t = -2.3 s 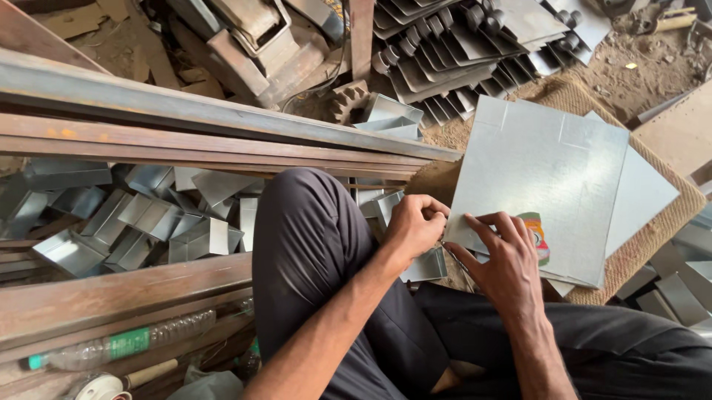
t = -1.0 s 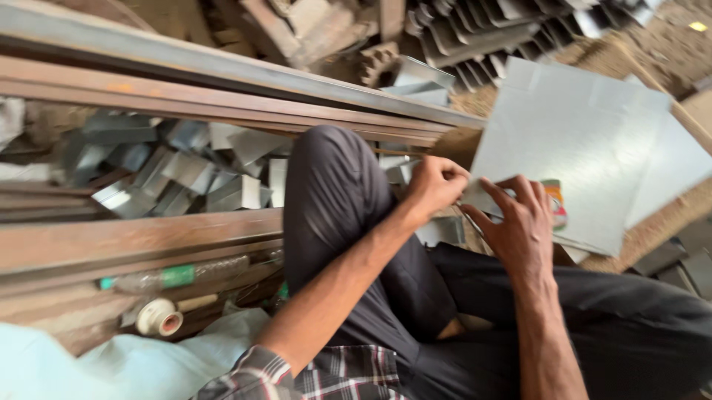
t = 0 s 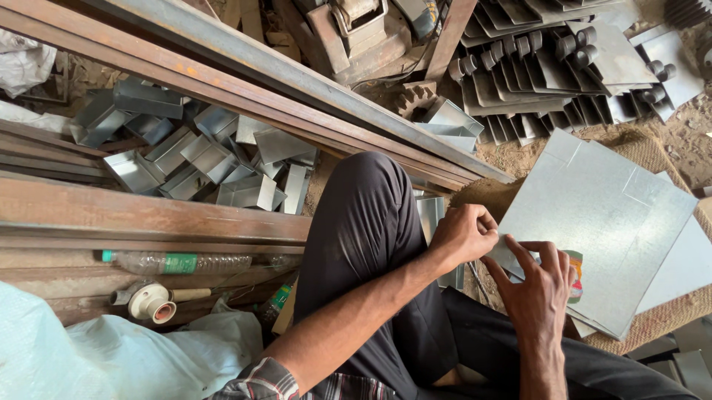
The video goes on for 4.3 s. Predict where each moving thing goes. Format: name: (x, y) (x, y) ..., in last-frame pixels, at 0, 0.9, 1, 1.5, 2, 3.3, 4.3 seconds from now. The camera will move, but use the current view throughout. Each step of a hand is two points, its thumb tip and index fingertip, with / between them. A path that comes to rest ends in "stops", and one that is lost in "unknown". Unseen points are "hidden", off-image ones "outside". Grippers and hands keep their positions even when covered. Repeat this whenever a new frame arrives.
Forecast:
left hand: (495, 233)/(491, 231) (498, 247)/(491, 226) (498, 246)/(493, 230) (497, 245)/(493, 230) (498, 233)/(491, 227) (477, 254)/(478, 241) (480, 242)/(479, 232)

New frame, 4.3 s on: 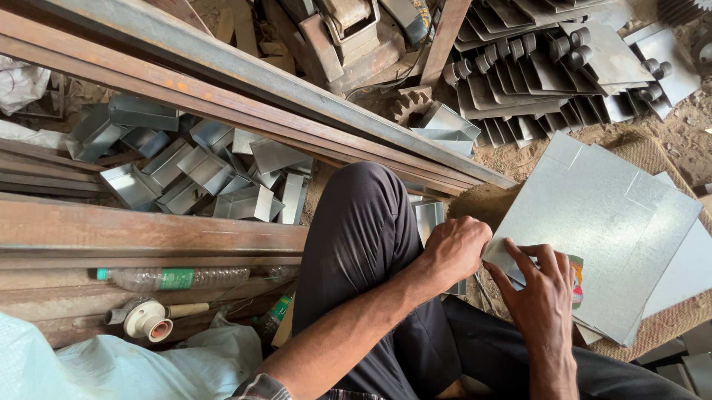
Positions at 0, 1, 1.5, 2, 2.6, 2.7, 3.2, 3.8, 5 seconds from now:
left hand: (477, 249)/(476, 239) (479, 254)/(476, 243) (481, 237)/(480, 232) (502, 249)/(487, 238) (507, 257)/(494, 235) (505, 256)/(494, 238) (482, 222)/(492, 212) (484, 228)/(487, 212) (504, 251)/(494, 243)
right hand: (487, 271)/(510, 243) (487, 270)/(510, 242) (489, 269)/(510, 241) (492, 268)/(509, 240) (488, 269)/(508, 239) (489, 269)/(507, 239) (485, 267)/(509, 240) (490, 263)/(511, 235) (539, 270)/(573, 246)

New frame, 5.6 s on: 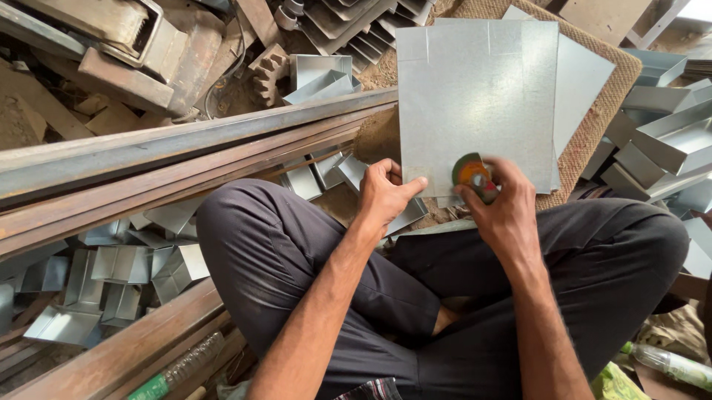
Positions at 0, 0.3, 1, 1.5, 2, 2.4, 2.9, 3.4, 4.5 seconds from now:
green and orange cutting disc: (476, 179) (460, 189) (453, 163) (454, 182) (447, 149) (447, 150) (445, 153) (444, 144) (444, 165)
right hand: (453, 194)/(482, 150) (448, 186)/(470, 174) (446, 157)/(455, 159) (443, 182)/(456, 178) (445, 164)/(452, 158) (445, 160)/(458, 155) (441, 153)/(454, 151) (443, 154)/(452, 153) (440, 169)/(453, 164)

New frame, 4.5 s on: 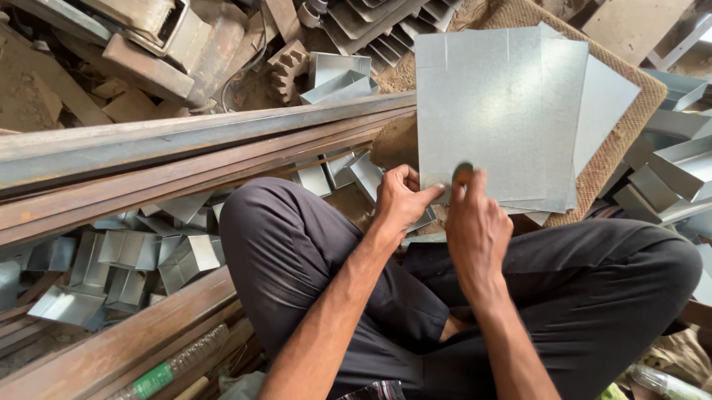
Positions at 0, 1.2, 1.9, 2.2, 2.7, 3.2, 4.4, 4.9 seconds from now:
green and orange cutting disc: (462, 180) (458, 162) (457, 178) (454, 158) (462, 163) (540, 204) (545, 203) (540, 197)
large scribed galvanized metal sheet: (481, 116) (481, 116) (481, 116) (481, 116) (481, 116) (444, 140) (457, 149) (455, 154)
small square metal template: (434, 187) (429, 186) (430, 186) (427, 185) (434, 187) (412, 175) (416, 175) (418, 175)
left hand: (441, 185)/(425, 187) (438, 185)/(421, 189) (437, 184)/(421, 186) (437, 185)/(421, 187) (440, 188)/(426, 184) (413, 178)/(391, 164) (419, 180)/(402, 164) (421, 178)/(404, 163)
right hand: (458, 184)/(472, 180) (455, 169)/(469, 169) (456, 182)/(468, 178) (454, 168)/(467, 167) (460, 170)/(470, 161) (534, 197)/(540, 186) (533, 208)/(549, 196) (527, 206)/(539, 191)

